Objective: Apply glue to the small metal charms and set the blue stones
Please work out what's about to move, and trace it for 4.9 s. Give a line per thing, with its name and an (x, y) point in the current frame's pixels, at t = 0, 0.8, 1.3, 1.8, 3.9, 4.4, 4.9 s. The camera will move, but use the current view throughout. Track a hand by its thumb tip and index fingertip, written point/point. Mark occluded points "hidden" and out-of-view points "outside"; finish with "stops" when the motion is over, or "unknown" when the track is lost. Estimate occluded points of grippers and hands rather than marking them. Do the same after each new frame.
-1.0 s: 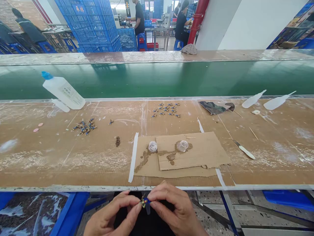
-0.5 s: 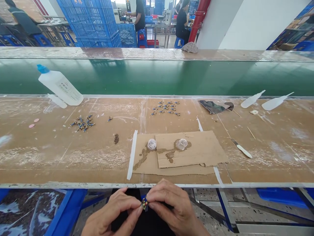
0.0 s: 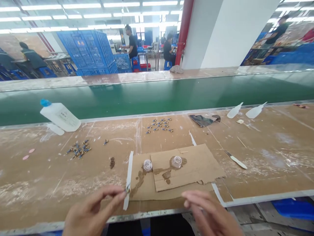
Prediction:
metal charm with blue stone: (128, 189) (155, 133) (155, 133) (155, 133) (155, 133) (155, 133) hidden
small metal ring: hidden hidden hidden (112, 170) (116, 182) hidden hidden
metal charm with blue stone: hidden hidden hidden hidden (85, 170) (143, 170) (168, 163)
left hand: (126, 196)/(123, 193) (141, 129)/(140, 131) (108, 168)/(112, 168) (111, 174)/(115, 173) (84, 171)/(80, 168) (143, 170)/(136, 165) (173, 166)/(161, 159)
right hand: (193, 202)/(187, 195) (203, 176)/(200, 168) unknown

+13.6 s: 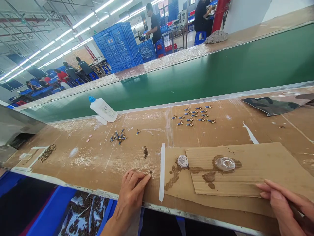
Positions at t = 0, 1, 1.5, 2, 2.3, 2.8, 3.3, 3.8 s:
metal charm with blue stone: hidden hidden hidden (142, 152) (206, 157) (245, 158) (250, 160) (249, 160)
left hand: (142, 181)/(151, 176) (130, 164)/(133, 161) (118, 143)/(120, 145) (143, 158)/(140, 153) (206, 160)/(203, 156) (247, 159)/(238, 160) (253, 160)/(242, 162) (254, 159)/(242, 161)

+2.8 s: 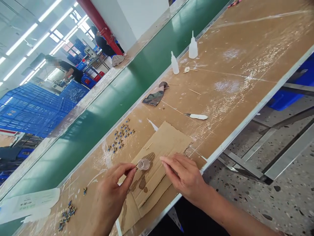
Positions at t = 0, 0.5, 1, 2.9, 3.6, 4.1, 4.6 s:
metal charm with blue stone: (136, 167) (140, 165) (141, 165) (105, 231) (105, 230) stops
left hand: (134, 169)/(136, 170) (138, 167)/(139, 169) (139, 164)/(140, 168) (103, 235)/(104, 235) (103, 233)/(105, 233) (105, 230)/(107, 233) (105, 229)/(107, 232)

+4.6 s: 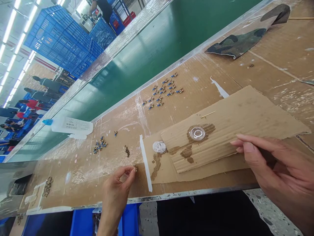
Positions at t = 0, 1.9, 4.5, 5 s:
small metal ring: (136, 169) (157, 231) hidden hidden
metal charm with blue stone: (134, 168) (155, 235) hidden hidden
left hand: (135, 170)/(135, 172) outside (115, 148)/(119, 149) (120, 151)/(126, 152)
right hand: (243, 148)/(237, 136) (160, 233)/(158, 231) unknown

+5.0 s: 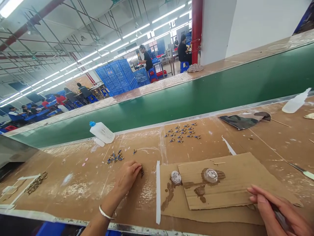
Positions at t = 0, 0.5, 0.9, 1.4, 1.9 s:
small metal ring: hidden (145, 184) (147, 195) stops
left hand: (140, 167)/(142, 170) (143, 184)/(145, 190) (144, 195)/(145, 203) (144, 205)/(149, 202) (138, 184)/(141, 184)

